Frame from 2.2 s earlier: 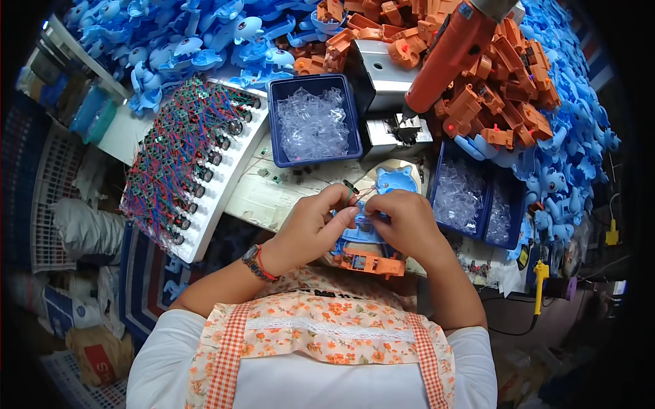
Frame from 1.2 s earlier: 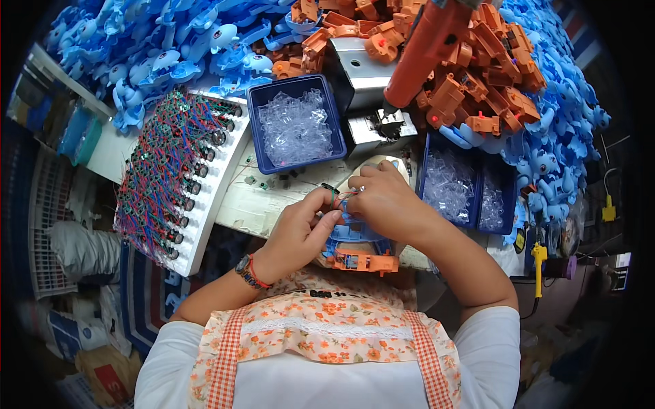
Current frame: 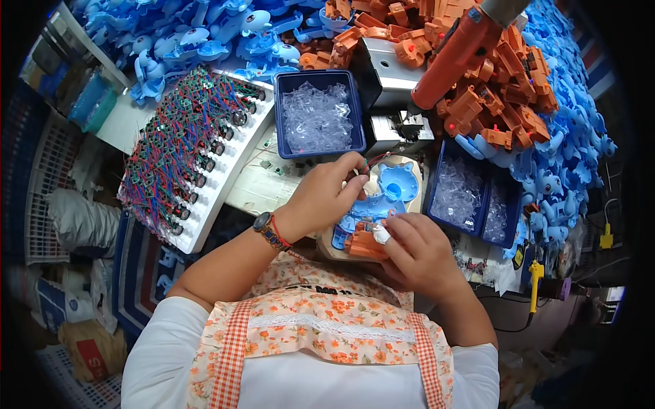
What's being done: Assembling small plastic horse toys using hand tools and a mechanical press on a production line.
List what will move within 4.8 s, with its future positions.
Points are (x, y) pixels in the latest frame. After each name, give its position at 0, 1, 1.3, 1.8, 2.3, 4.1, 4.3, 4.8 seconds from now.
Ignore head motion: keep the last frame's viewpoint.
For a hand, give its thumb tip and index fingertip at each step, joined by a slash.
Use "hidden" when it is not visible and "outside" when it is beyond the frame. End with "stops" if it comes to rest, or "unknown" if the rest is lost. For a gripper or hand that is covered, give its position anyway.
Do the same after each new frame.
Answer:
orange plastic gearbox: (372, 243) (372, 222) (378, 217) stops
wired circuit board with small speaker: (365, 170) (374, 175) (367, 191) (370, 191) (371, 186) (365, 188) (369, 191) (372, 195)
left hand: (363, 179)/(362, 176) (367, 183)/(371, 174) (363, 218)/(370, 181) (361, 235)/(381, 181) (355, 223)/(368, 175) (359, 184)/(368, 180) (363, 186)/(373, 185) (367, 189)/(376, 190)
right hand: (387, 255)/(387, 232) (384, 241)/(381, 215) (390, 238)/(403, 208) (391, 238)/(406, 220) (383, 192)/(389, 178) (396, 196)/(397, 189) stops

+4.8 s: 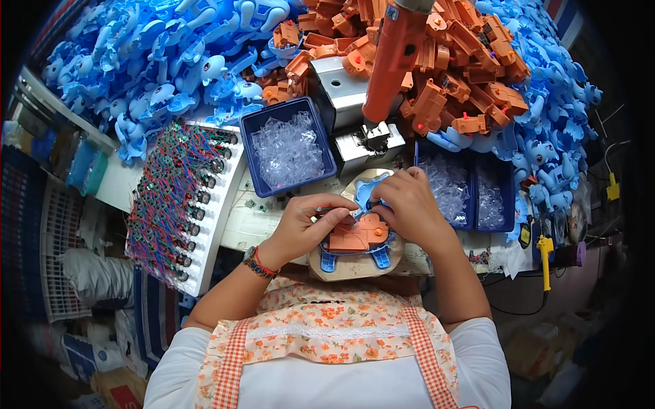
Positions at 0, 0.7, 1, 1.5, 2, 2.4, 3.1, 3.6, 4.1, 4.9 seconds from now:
wired circuit board with small speaker: (352, 214) (325, 213) (318, 213) (314, 225) (322, 234) (321, 236) (323, 231) (342, 218) (354, 213) (358, 225)
left hand: (343, 211)/(354, 209) (313, 225)/(319, 208) (310, 222)/(314, 207) (306, 226)/(309, 216) (317, 239)/(319, 229) (320, 240)/(315, 223) (326, 242)/(315, 222) (332, 223)/(329, 211) (346, 214)/(344, 205) (343, 234)/(347, 225)
right hand: (378, 209)/(379, 198) (391, 218)/(379, 208) (358, 218)/(358, 197) (332, 230)/(324, 217) (340, 244)/(332, 237) (338, 241)/(332, 236) (342, 237)/(338, 222) (376, 221)/(369, 208) (374, 215)/(385, 195) (358, 245)/(372, 226)

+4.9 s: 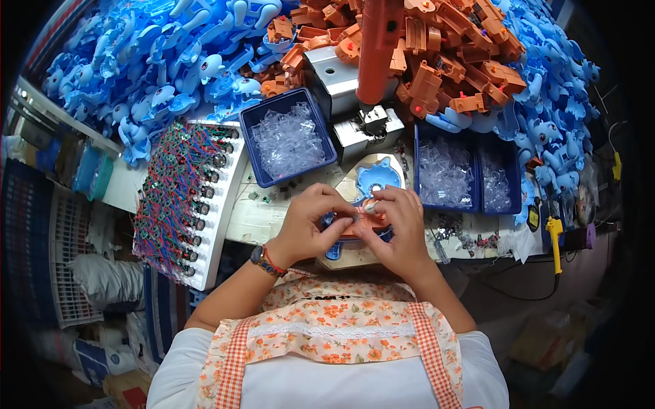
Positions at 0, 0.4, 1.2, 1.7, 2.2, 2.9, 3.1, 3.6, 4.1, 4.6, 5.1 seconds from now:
wired circuit board with small speaker: (361, 211) (363, 226) (363, 217) (365, 214) (365, 212) stops
left hand: (346, 221)/(350, 211) (349, 241)/(359, 217) (367, 248)/(367, 222) (357, 238)/(364, 224) (360, 236)/(369, 226) (366, 244)/(375, 234) (365, 245)/(376, 234) (367, 244)/(377, 234) (367, 244)/(378, 235) stops
right hand: (362, 232)/(375, 211) (366, 266)/(374, 257) (375, 238)/(381, 234) (405, 241)/(407, 237) (406, 241)/(406, 235) (402, 230)/(408, 218) (411, 229)/(419, 218) (407, 227)/(413, 219) (404, 226)/(410, 221) (401, 227)/(404, 224) (391, 249)/(398, 233)

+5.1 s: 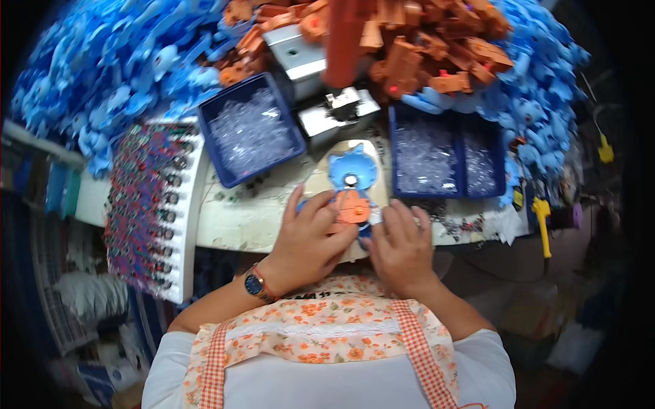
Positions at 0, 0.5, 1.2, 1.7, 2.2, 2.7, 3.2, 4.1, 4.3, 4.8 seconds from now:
orange plastic gearbox: (350, 209) (347, 205) (350, 206) (350, 209) (355, 206) (342, 211) (342, 206) (335, 213) stops
blue hollow pony shell half: (351, 192) (350, 191) (351, 191) (351, 194) (357, 190) (347, 196) (349, 193) (365, 229) (369, 238) (369, 238)
blue pony shell half with pink eye: hidden hidden hidden hidden hidden (526, 125) (509, 119) (384, 195) (248, 167) (274, 192)
wired circuit board with small speaker: (339, 201) (337, 200) (341, 203) (343, 205) hidden hidden hidden hidden (331, 212) (331, 212)
left hand: (344, 244)/(355, 231) (336, 234)/(348, 223) (339, 232)/(350, 221) (344, 238)/(353, 223) (345, 239)/(353, 224) (324, 240)/(338, 224) (323, 234)/(335, 218) (352, 218)/(352, 163) (246, 201)/(243, 166) (280, 218)/(278, 201)
right hand: (371, 241)/(377, 224) (474, 166)/(479, 158) (391, 209)/(386, 198) (382, 232)/(376, 191) (389, 228)/(388, 199) (519, 116)/(533, 106) (516, 96)/(516, 98) (464, 126)/(447, 115) (373, 183)/(360, 141) (351, 255)/(345, 252)

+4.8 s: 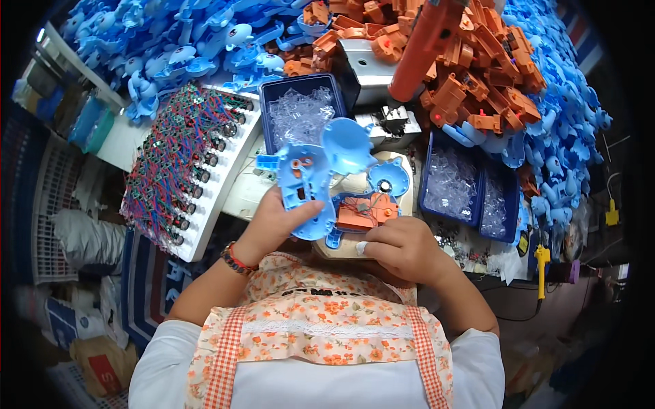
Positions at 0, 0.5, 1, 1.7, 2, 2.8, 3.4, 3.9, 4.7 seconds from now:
blue pony shell half with pink eye: (315, 179) (340, 197) (343, 204) (368, 192) (354, 192) (370, 205) stops
left hand: (316, 203)/(316, 189) (334, 225)/(333, 205) (336, 233)/(335, 215) (338, 196)/(348, 181) (363, 245)/(372, 230) (321, 230)/(329, 195) (328, 232)/(339, 194) (329, 231)/(338, 195) (329, 233)/(344, 196)
right hand: (370, 254)/(367, 250) (353, 227)/(356, 221) (353, 225)/(355, 220) (387, 203)/(384, 168) (388, 203)/(381, 179) (392, 239)/(393, 228) (372, 255)/(390, 208) (373, 251)/(391, 210) (365, 259)/(391, 212)

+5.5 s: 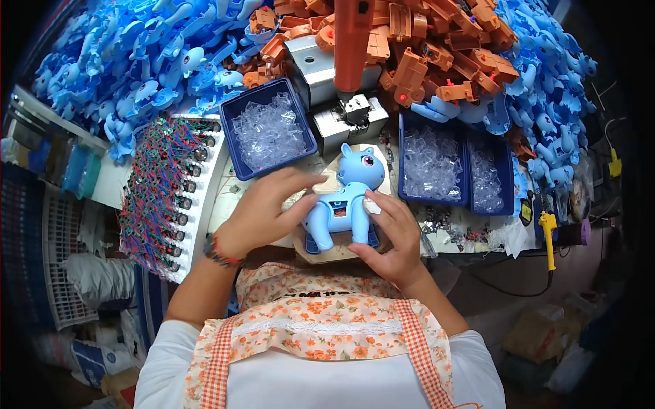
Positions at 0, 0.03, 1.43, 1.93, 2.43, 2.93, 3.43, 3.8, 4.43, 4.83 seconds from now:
orange hanging electric screwdriver: (352, 41) (352, 41) (415, 65) (419, 72) (404, 68) (403, 76) (409, 72) (427, 71) (428, 116) (423, 69)
left hand: (315, 205)/(323, 179) (325, 198)/(331, 173) (364, 189)/(363, 160) (362, 189)/(361, 159) (362, 189)/(361, 157) (363, 187)/(359, 158) (363, 187)/(360, 157) (362, 187)/(359, 157) (361, 185)/(361, 155) (333, 190)/(341, 168)
right hand: (352, 247)/(368, 206) (352, 247)/(368, 206) (374, 47)/(385, 36) (375, 54)/(384, 49) (363, 55)/(376, 49) (360, 68)/(370, 63) (363, 61)/(370, 59) (380, 62)/(382, 61) (383, 110)/(387, 108) (378, 50)/(381, 48)

